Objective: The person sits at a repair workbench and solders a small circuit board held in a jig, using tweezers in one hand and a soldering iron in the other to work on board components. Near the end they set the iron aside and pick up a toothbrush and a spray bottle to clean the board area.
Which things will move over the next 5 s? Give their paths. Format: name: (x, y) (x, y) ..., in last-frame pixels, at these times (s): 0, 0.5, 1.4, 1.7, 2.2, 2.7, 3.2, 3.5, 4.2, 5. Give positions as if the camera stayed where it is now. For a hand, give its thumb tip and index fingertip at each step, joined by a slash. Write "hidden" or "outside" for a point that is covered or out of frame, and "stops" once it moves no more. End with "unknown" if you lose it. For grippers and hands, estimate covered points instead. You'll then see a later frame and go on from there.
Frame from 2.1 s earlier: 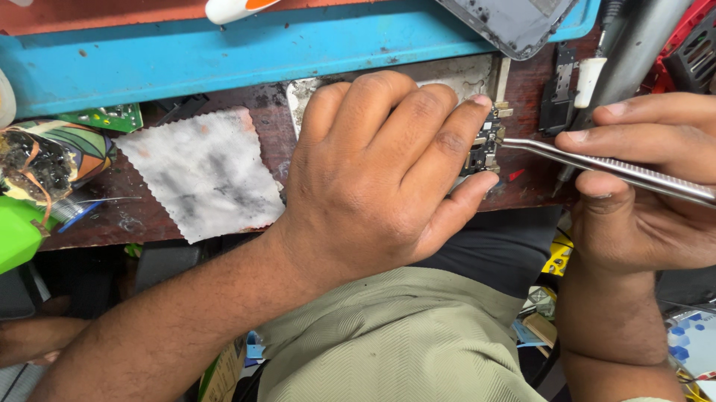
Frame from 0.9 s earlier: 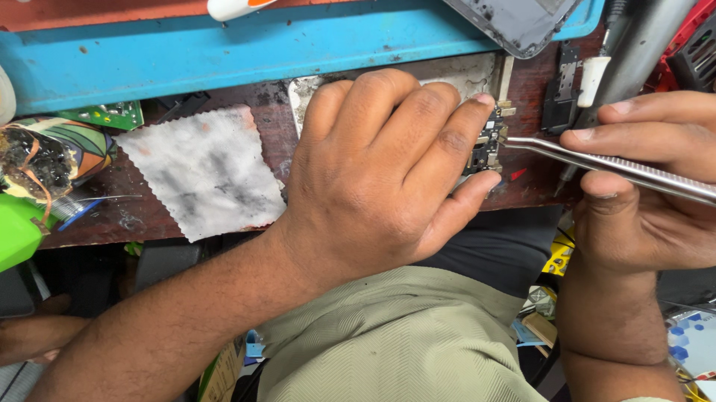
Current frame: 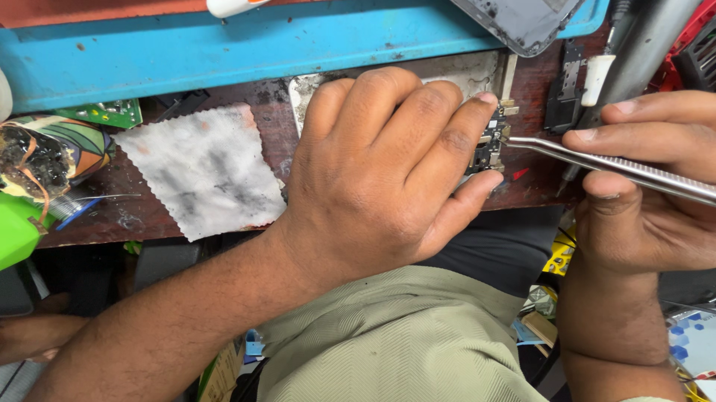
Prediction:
curved metal tweezers: (640, 172) (644, 173) (686, 299) (386, 129) (273, 63) (263, 125) (306, 153) (313, 186) (331, 200) (338, 209)
black corded soldering iron: hidden hidden hidden hidden hidden hidden (643, 232) (597, 233) (615, 264) (586, 269)
left hand: (480, 187)/(478, 104) (480, 187)/(482, 101) (512, 270)/(501, 179) (431, 209)/(441, 151) (318, 79)/(325, 31) (309, 151)/(311, 104) (412, 169)/(317, 129) (427, 168)/(352, 159) (444, 160)/(374, 163) (452, 176)/(401, 154)
right hand: (573, 179)/(586, 137) (586, 181)/(596, 137) (577, 276)/(605, 218) (434, 219)/(457, 155) unknown

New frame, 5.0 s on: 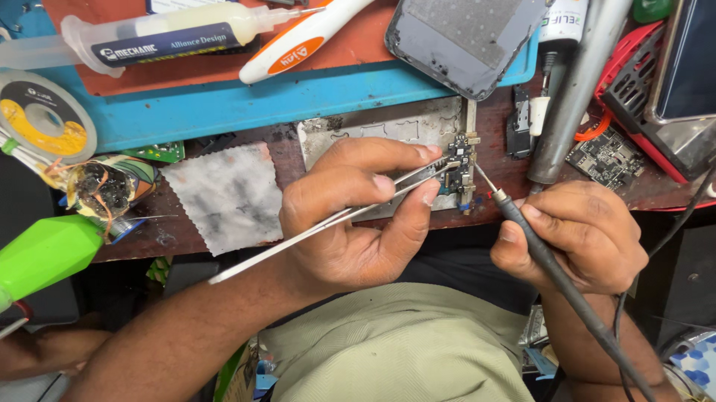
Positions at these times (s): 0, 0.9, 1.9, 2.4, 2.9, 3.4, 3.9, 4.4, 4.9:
curved metal tweezers: (333, 220) (331, 223) (338, 229) (351, 240) (342, 217) (341, 225) (366, 247) (355, 245) (354, 236)
left hand: (427, 193)/(379, 176) (431, 197)/(378, 178) (432, 194)/(383, 186) (441, 196)/(413, 181) (441, 187)/(411, 166) (446, 216)/(407, 185) (463, 248)/(429, 195) (453, 219)/(416, 194) (453, 207)/(417, 185)
right hand: (503, 212)/(531, 210) (500, 213)/(528, 206) (498, 215)/(524, 209) (492, 216)/(522, 213) stops

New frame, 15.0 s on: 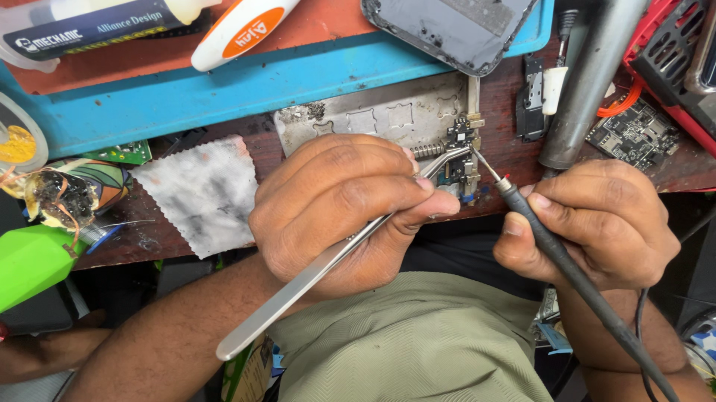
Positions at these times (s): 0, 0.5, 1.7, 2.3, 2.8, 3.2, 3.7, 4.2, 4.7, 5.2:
curved metal tweezers: (347, 247) hidden (344, 249) (343, 249) (339, 246) (333, 253) (302, 248) (320, 244) (348, 238) (350, 272)
black corded soldering iron: (566, 264) (567, 264) (566, 264) (566, 264) (566, 264) (588, 267) (616, 247) (591, 249) outside hidden
right hand: (499, 210)/(541, 206) (499, 212)/(541, 208) (500, 212)/(542, 208) (500, 211)/(541, 207) (501, 214)/(545, 208) (528, 212)/(569, 204) (583, 207)/(622, 191) (573, 205)/(620, 217) unknown

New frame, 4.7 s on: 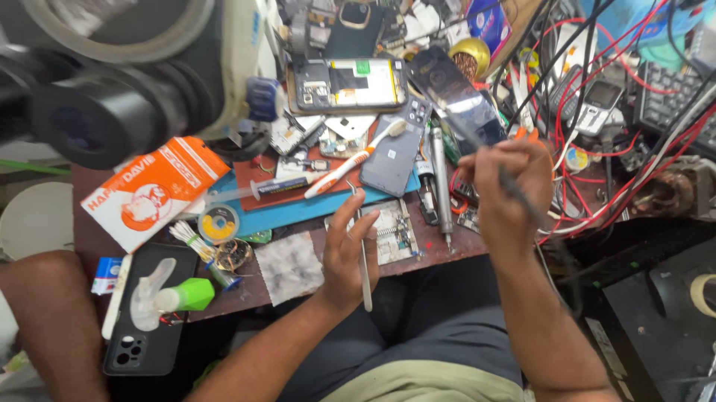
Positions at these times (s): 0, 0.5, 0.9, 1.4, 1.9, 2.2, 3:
curved metal tweezers: (362, 250) (365, 249) (367, 247) (372, 257) (376, 250) (399, 328) (453, 151)
left hand: (373, 230)/(374, 214) (385, 229)/(384, 214) (391, 227)/(392, 213) (394, 234)/(389, 221) (397, 245)/(387, 232) (429, 316)/(416, 282) (375, 238)/(373, 233)
right hand: (482, 143)/(486, 139) outside outside unknown

